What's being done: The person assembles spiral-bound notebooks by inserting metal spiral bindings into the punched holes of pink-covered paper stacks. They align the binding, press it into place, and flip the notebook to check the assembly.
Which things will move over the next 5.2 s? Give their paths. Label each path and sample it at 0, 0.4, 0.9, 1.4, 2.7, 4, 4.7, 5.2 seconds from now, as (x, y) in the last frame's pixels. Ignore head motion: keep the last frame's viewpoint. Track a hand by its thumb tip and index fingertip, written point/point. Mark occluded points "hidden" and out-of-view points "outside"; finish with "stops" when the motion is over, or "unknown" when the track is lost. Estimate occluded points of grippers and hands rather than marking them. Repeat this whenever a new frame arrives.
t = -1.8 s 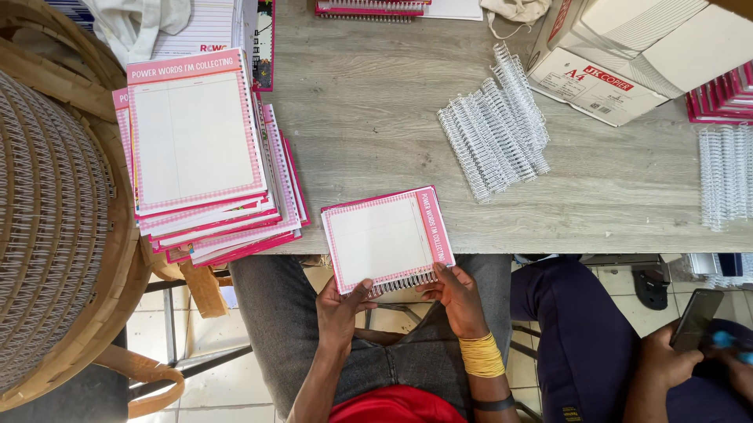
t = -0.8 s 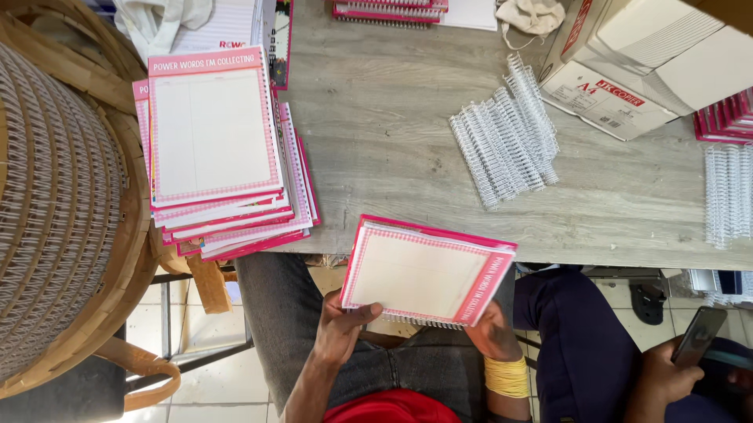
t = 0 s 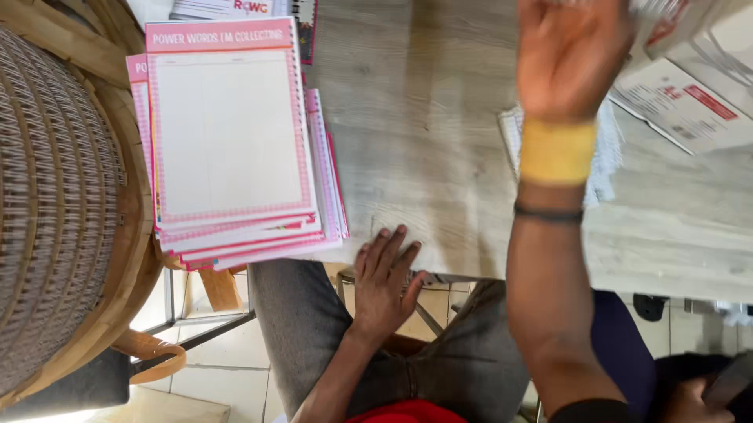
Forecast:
pink spiral-bound notebook: (433, 92) outside outside outside hidden hidden hidden hidden
block of punched pink-bordered pages: (229, 123) (229, 123) (229, 123) (229, 123) (259, 108) (446, 222) (380, 207) (382, 205)
left hand: (427, 279)/(420, 252) (425, 282)/(419, 256) (426, 283)/(417, 260) (307, 298)/(290, 297) (247, 235)/(216, 235) (376, 298)/(366, 294) (396, 271)/(377, 242) (403, 268)/(380, 240)
right hand: (589, 23)/(585, 19) outside (337, 225)/(320, 219) (291, 218)/(274, 198) (350, 171)/(332, 182) (492, 281)/(489, 277) (425, 280)/(427, 251) (401, 270)/(399, 238)

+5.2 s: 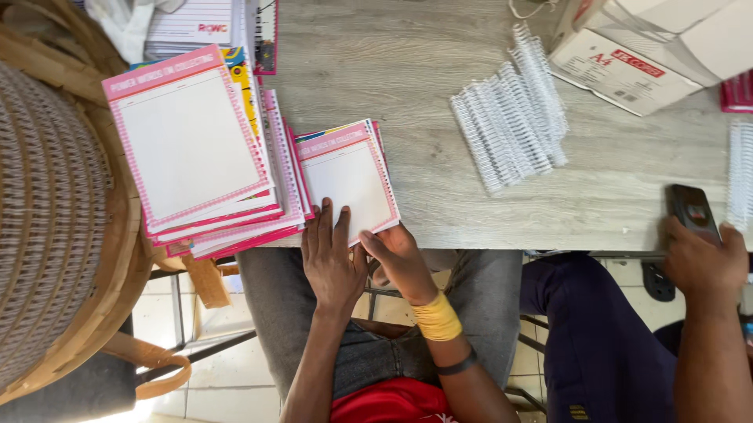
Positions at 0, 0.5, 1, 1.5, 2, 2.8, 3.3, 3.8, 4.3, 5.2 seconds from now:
block of punched pink-bordered pages: (348, 184) (427, 183) (485, 203) (436, 240) (394, 262) (445, 213) (444, 210) (445, 218) (437, 229) (408, 239)
white metal spiral binding: hidden hidden hidden hidden (432, 178) (432, 178) (432, 178) (432, 178) (432, 178) (439, 138)
pink 'Girl Power' front cover with letter text inside: hidden (342, 180) (345, 170) (332, 156) stops
left hand: (370, 239)/(347, 215) (390, 256)/(373, 235) (379, 232)/(369, 225) (431, 335)/(426, 309) (370, 294)/(372, 282) (398, 225)/(389, 194) (405, 221)/(399, 206) (406, 229)/(400, 218) (393, 232)/(388, 233) (374, 273)/(381, 277)
right hand: (366, 239)/(365, 212) (455, 237)/(457, 220) (505, 260)/(509, 238) (443, 299)/(429, 286) (454, 292)/(430, 287) (493, 230)/(498, 204) (485, 231)/(488, 218) (486, 236)/(489, 230) (480, 239)/(475, 238) (450, 195)/(476, 207)

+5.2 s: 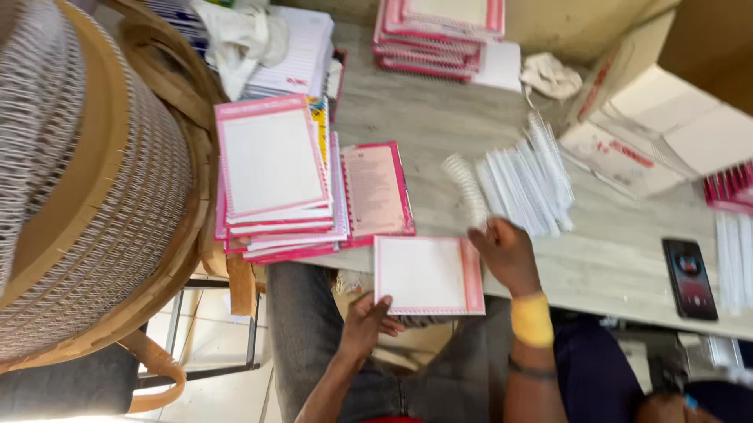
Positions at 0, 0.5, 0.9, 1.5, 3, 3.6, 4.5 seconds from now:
block of punched pink-bordered pages: (428, 275) (442, 267) stops
white metal spiral binding: (468, 190) (450, 321) (445, 316) (449, 309) (443, 304) stops
left hand: (393, 302)/(396, 309) (402, 295)/(393, 307) (405, 301)/(405, 303) (410, 308)/(414, 300) (409, 296)/(407, 307) (415, 304)/(409, 310) (416, 303)/(410, 305)
right hand: (471, 241)/(493, 254) (411, 335)/(433, 362) (410, 323)/(406, 336) (424, 316)/(420, 326) (489, 301)/(482, 314) (490, 295)/(477, 325) (448, 308)/(439, 315)

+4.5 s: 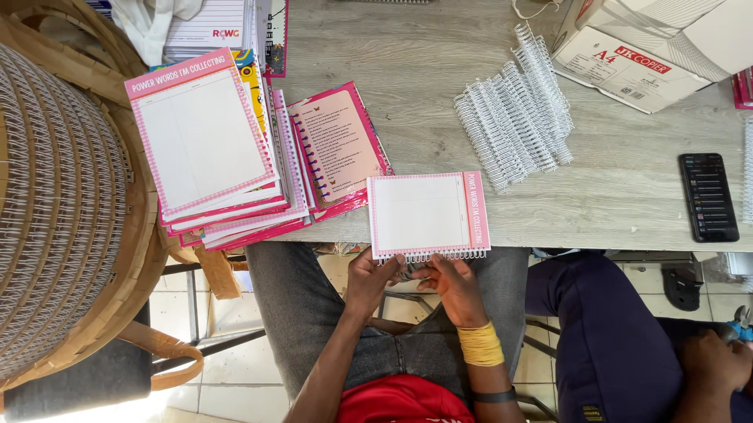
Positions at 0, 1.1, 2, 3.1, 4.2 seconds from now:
block of punched pink-bordered pages: (427, 215) (431, 218) (435, 262) (466, 210) (461, 203)
white metal spiral binding: (433, 256) (427, 267) (484, 276) (440, 250) (434, 244)
pink 'Girl Power' front cover with letter text inside: (338, 148) (338, 148) (338, 148) (354, 204) (356, 158)
pink back cover with quote and butterfly logo: hidden hidden hidden (332, 130) (309, 163)
left hand: (403, 263)/(397, 265) (399, 272)/(412, 275) (394, 278)/(403, 262) (367, 279)/(354, 256) (380, 234)/(340, 208)
right hand: (439, 262)/(431, 270) (431, 275)/(426, 251) (487, 255)/(474, 248) (438, 255)/(438, 236) (423, 250)/(425, 234)

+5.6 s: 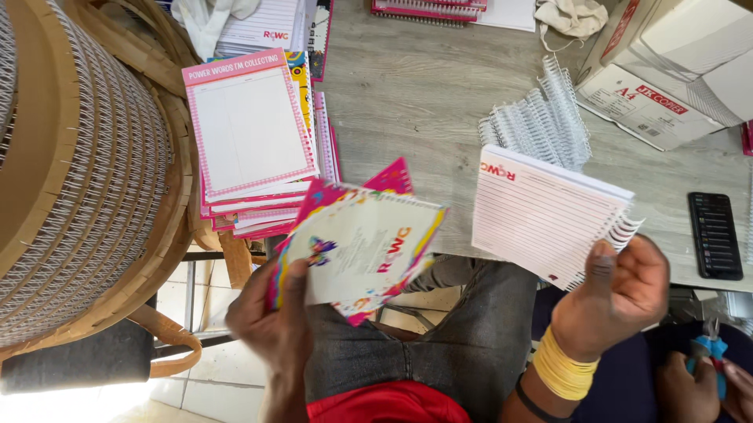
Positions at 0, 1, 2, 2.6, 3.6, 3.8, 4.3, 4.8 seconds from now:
block of punched pink-bordered pages: (548, 219) (430, 184) stops
white metal spiral binding: (609, 244) (478, 220) stops
pink 'Girl Power' front cover with letter text inside: (371, 223) (431, 252) (402, 246) (395, 249) (412, 259) (429, 263) (389, 306) (392, 279)
pink back cover with quote and butterfly logo: (362, 250) (476, 318) (463, 267) (501, 254) (487, 266) (487, 269) (448, 314) (442, 297)
left hand: (299, 269)/(292, 259) (423, 324)/(422, 323) (382, 278)/(379, 276) (366, 273)/(370, 264) (376, 273)/(381, 267) (388, 276)/(394, 270) (388, 284)/(394, 282) (382, 287)/(374, 246)
right hand: (606, 248)/(625, 248) (500, 276)/(477, 252) (466, 285)/(469, 258) (514, 270)/(514, 255) (485, 280)/(490, 258) (469, 284)/(469, 266) (469, 337)/(474, 315) (468, 316)/(469, 316)

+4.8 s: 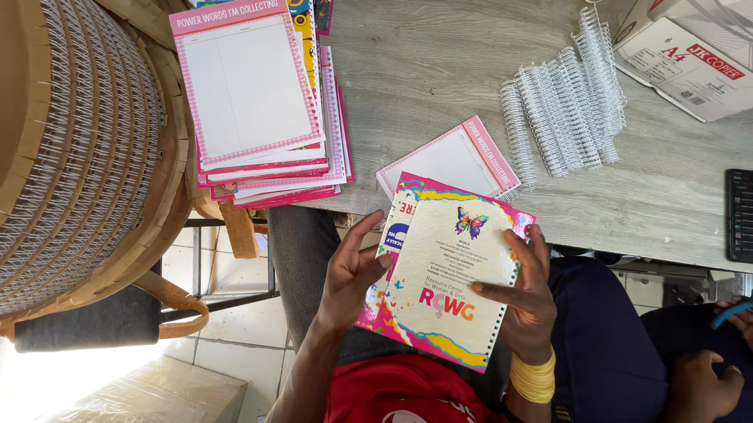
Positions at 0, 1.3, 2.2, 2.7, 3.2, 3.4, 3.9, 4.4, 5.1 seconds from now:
block of punched pink-bordered pages: (449, 168) (449, 168) (449, 168) (449, 168) (449, 168) (449, 168) (449, 168) (449, 186) (453, 210)
white metal spiral binding: (506, 197) (506, 197) (506, 197) (506, 197) (506, 197) (506, 197) (506, 197) (471, 230) (485, 241)
pink 'Girl Power' front cover with letter text inside: (400, 256) (395, 250) (456, 244) (414, 233) (451, 222) (468, 216) (511, 181) hidden hidden
pink back cover with quote and butterfly logo: (453, 277) (451, 252) (468, 251) (606, 299) (451, 242) (480, 218) (514, 186) (620, 229) (547, 262)
left hand: (389, 264)/(382, 220) (400, 261)/(402, 229) (402, 268)/(388, 240) (368, 233)/(379, 249) (408, 240)/(421, 246) (418, 215)/(426, 195) (403, 245)/(394, 245) (424, 254)/(431, 257) (453, 282)/(446, 297)
right hand: (478, 296)/(480, 297) (488, 274)/(481, 262) (506, 278)/(502, 270) (581, 288)/(562, 271) (483, 251)/(479, 231) (486, 225)/(488, 214) (502, 218)/(515, 203) (595, 276)/(624, 248) (559, 300)/(569, 275)

